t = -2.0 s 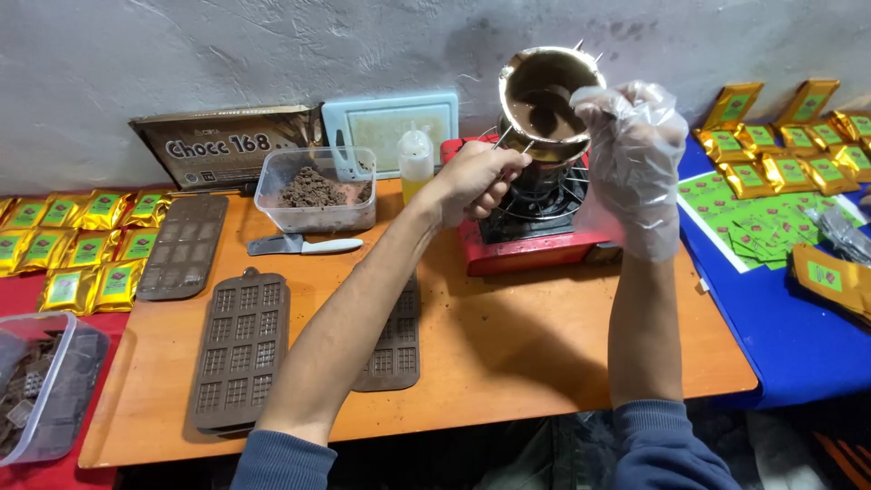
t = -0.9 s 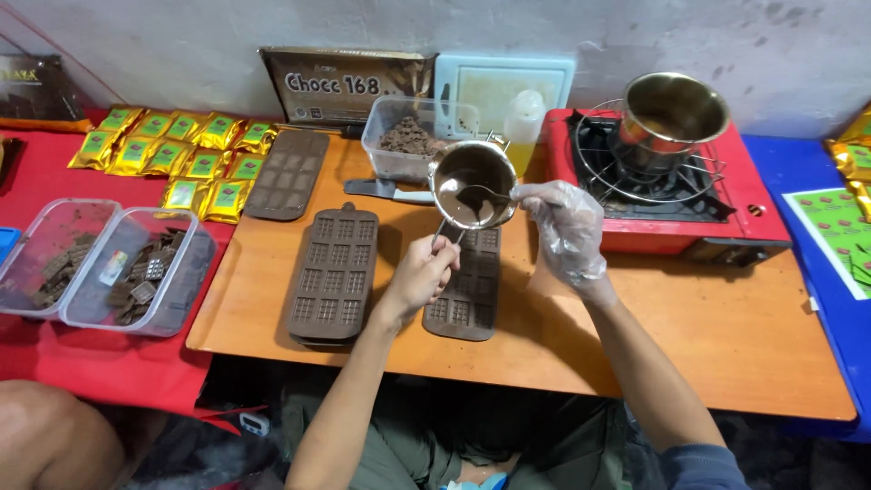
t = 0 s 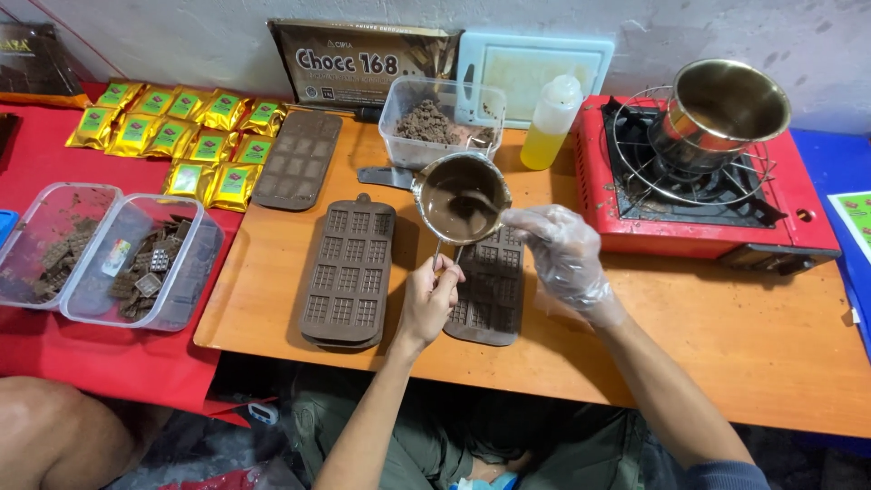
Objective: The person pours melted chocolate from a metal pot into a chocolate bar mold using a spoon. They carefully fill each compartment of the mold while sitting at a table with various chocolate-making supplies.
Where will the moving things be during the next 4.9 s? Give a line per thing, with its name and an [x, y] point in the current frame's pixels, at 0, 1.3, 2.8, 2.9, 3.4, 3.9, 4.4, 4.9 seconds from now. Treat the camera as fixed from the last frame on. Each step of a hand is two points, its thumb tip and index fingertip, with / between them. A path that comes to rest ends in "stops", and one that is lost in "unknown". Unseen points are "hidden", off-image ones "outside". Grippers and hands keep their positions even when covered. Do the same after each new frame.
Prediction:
small steel melting pot with wire handle: [461, 199] [455, 182] [477, 213] stops
metal spoon: [490, 212] [477, 220] [495, 224] [501, 219] [506, 236] [507, 225] [499, 211] [507, 217]
left hand: [455, 272]/[462, 282] [454, 255]/[460, 260] [470, 286]/[475, 292] [470, 286]/[477, 291] [475, 288]/[476, 289] stops
right hand: [514, 228]/[502, 220] [506, 333]/[528, 302] [499, 235]/[497, 218] [511, 227]/[504, 219] [513, 238]/[507, 235] [523, 231]/[525, 229] [518, 228]/[513, 222] [523, 229]/[522, 224]

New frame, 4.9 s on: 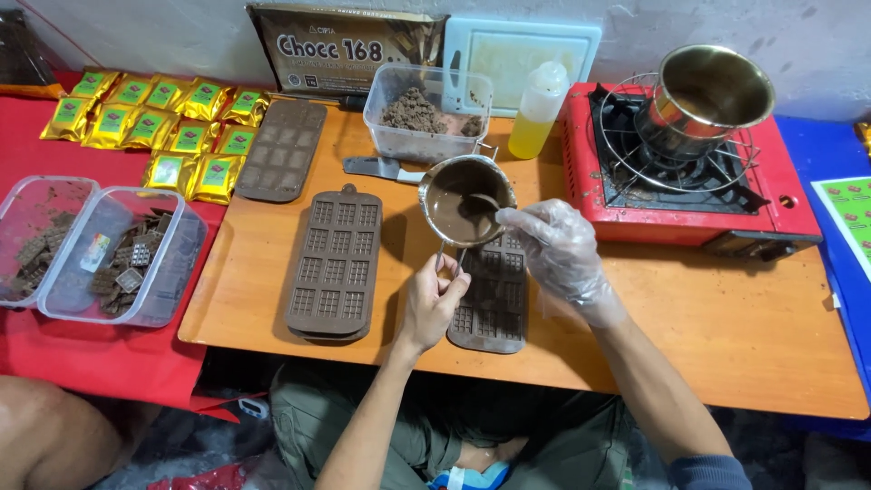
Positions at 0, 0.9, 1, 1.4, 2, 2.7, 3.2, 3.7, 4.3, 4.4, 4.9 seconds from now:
metal spoon: [493, 206] [475, 188] [466, 182] [454, 222] [480, 175] [478, 208] [488, 194] [473, 206] [482, 205] [484, 202] [488, 201]
right hand: [508, 217]/[507, 212] [482, 164]/[479, 168] [467, 159]/[463, 163] [462, 264]/[453, 262] [494, 177]/[485, 173] [491, 187]/[487, 196] [502, 186]/[501, 185] [494, 228]/[484, 225] [495, 222]/[496, 216] [508, 225]/[497, 218] [504, 203]/[498, 199]

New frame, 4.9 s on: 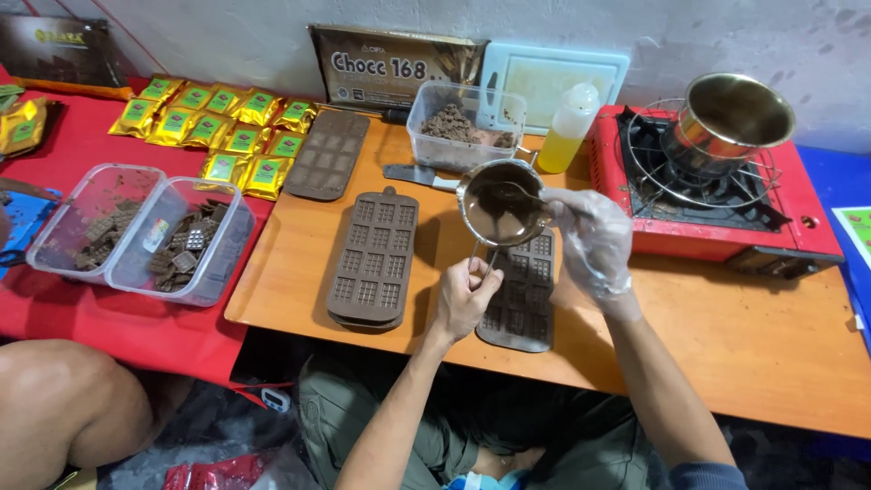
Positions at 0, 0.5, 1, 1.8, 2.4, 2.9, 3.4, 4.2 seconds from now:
metal spoon: [531, 199] [528, 202] [539, 202] [552, 217] [547, 222] [545, 222] [545, 223] [561, 204]
right hand: [545, 201]/[540, 197] [548, 221]/[537, 216] [558, 211]/[553, 208] [569, 202]/[569, 200] [575, 205]/[567, 213] [575, 205]/[561, 215] [576, 215]/[558, 220] [589, 196]/[582, 201]

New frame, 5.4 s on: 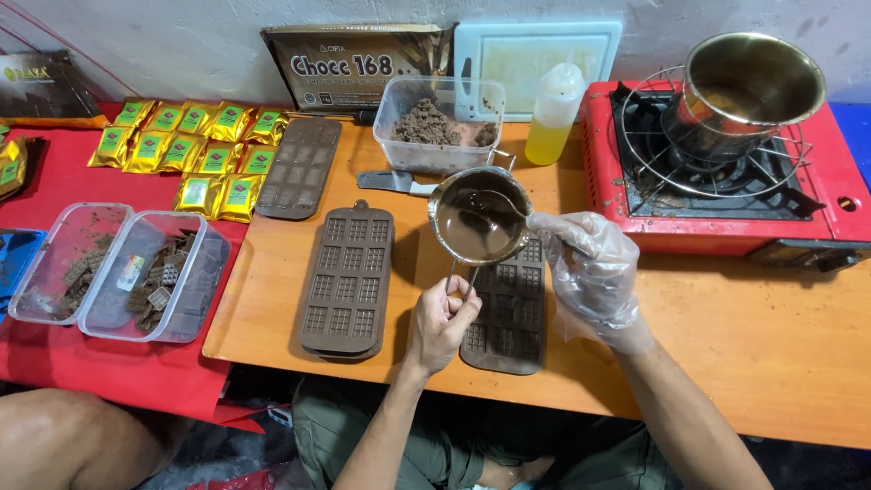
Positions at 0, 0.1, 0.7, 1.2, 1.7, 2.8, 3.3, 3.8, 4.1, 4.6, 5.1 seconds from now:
small steel melting pot with wire handle: [480, 216] [481, 217] [482, 217] [482, 216] [478, 216] [478, 215] [478, 216] [465, 213] [454, 211] [443, 210] [443, 210]
metal spoon: [516, 211] [516, 211] [507, 225] [508, 243] [514, 240] [513, 243] [517, 244] [546, 263] [548, 247] [525, 239] [524, 239]
left hand: [475, 304]/[474, 307] [475, 304]/[475, 309] [476, 304]/[476, 309] [476, 304]/[476, 307] [476, 304]/[476, 307] [473, 305]/[474, 307] [473, 305]/[474, 305] [467, 303]/[471, 301] [463, 302]/[467, 299] stops
right hand: [545, 224]/[544, 224] [543, 224]/[537, 225] [533, 231]/[525, 227] [520, 238]/[519, 237] [539, 222]/[534, 228] [543, 247]/[532, 229] [555, 222]/[539, 228] [587, 241]/[574, 244] [595, 229]/[579, 232] [556, 222]/[556, 229] [548, 223]/[547, 229]

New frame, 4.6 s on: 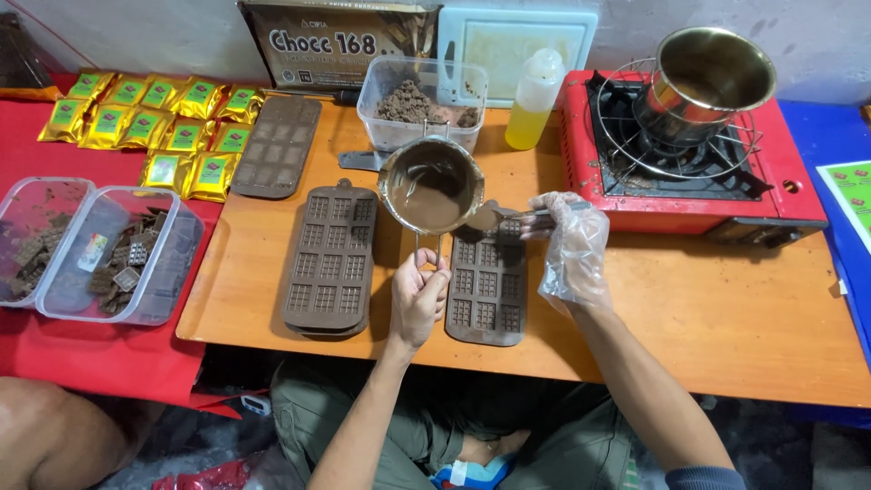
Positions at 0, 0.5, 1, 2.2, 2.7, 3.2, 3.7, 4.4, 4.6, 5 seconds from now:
small steel melting pot with wire handle: [430, 186] [431, 187] [431, 187] [432, 187] [431, 187] [419, 188] [416, 195] stops
right hand: [539, 199]/[538, 206] [531, 201]/[530, 207] [528, 199]/[528, 206] [538, 198]/[536, 205] [540, 199]/[538, 207] [545, 199]/[541, 207] [547, 196]/[541, 205] [554, 205]/[549, 206] [554, 207]/[551, 208] [560, 209]/[554, 208]

